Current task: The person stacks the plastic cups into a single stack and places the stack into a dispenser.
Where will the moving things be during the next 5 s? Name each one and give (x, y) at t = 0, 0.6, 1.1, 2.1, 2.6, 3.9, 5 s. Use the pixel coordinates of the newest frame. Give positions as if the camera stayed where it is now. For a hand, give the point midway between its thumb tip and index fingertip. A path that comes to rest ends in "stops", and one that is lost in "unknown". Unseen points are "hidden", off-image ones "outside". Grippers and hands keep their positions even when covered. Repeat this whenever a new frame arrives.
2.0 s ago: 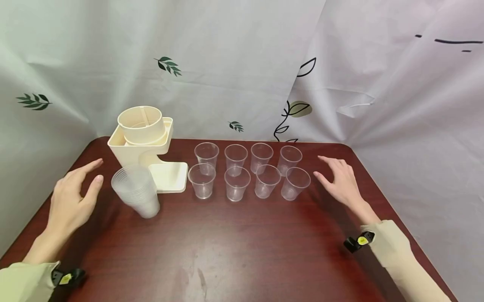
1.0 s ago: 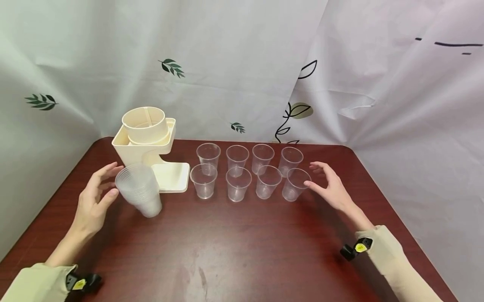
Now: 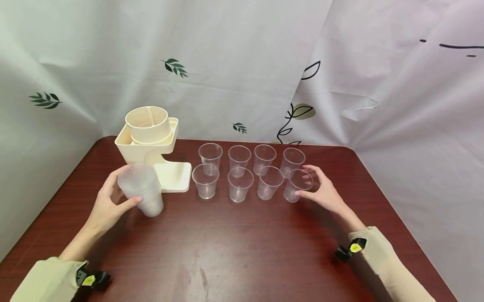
clear plastic cup: (298, 185) (298, 185) (298, 186) (301, 178) (303, 172) (291, 160) (261, 153)
right hand: (299, 181) (297, 182) (297, 182) (300, 172) (300, 166) (287, 152) (254, 145)

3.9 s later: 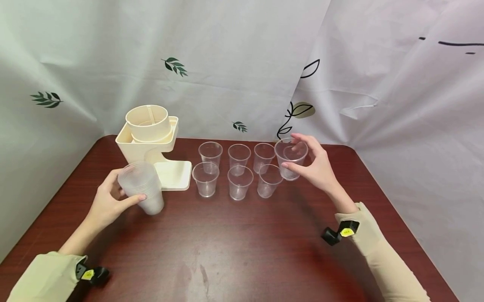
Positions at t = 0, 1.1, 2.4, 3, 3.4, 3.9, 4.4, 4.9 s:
clear plastic cup: (290, 158) (260, 151) (227, 145) (213, 144) (204, 142) (191, 143) (176, 146) (164, 147)
right hand: (286, 150) (253, 143) (219, 136) (205, 136) (197, 135) (181, 136) (168, 138) (157, 138)

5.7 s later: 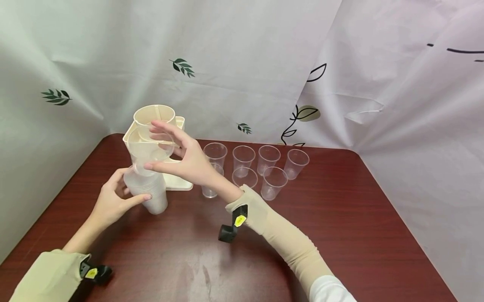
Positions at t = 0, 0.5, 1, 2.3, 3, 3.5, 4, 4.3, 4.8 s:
clear plastic cup: (152, 155) (145, 160) (144, 165) (144, 177) stops
right hand: (144, 143) (139, 149) (137, 155) (136, 167) (137, 170) (139, 169) (138, 169) (140, 170) (151, 169)

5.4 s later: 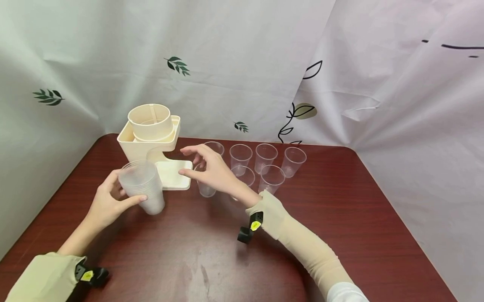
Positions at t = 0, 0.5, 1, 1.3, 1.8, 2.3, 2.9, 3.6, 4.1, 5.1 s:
right hand: (175, 163) (198, 153) (222, 146) (234, 144) (254, 144) (272, 142) (288, 145) (298, 153) (298, 154) (291, 157)

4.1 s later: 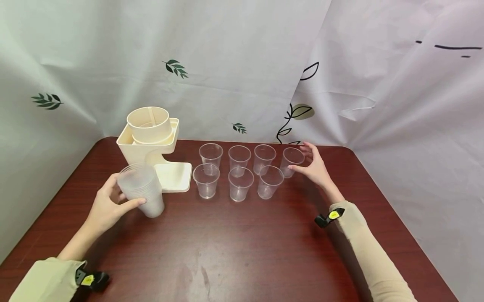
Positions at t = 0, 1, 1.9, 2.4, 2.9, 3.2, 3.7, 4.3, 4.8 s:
clear plastic cup: (291, 162) (291, 161) (292, 159) (295, 152) (293, 147) (290, 144) (283, 141) (276, 138) (267, 139)
right hand: (296, 154) (290, 158) (290, 155) (292, 146) (289, 140) (288, 138) (280, 135) (272, 133) (262, 133)

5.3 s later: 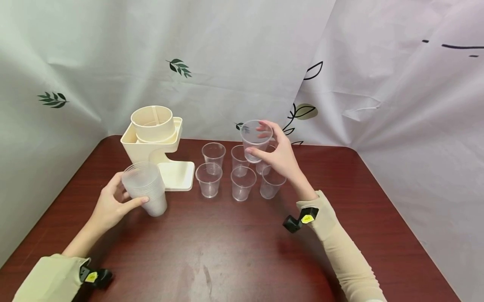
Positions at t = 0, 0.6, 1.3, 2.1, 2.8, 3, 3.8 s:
clear plastic cup: (256, 141) (240, 143) (220, 144) (199, 144) (178, 146) (171, 146) (150, 152)
right hand: (251, 135) (234, 138) (215, 139) (192, 138) (167, 138) (162, 138) (142, 143)

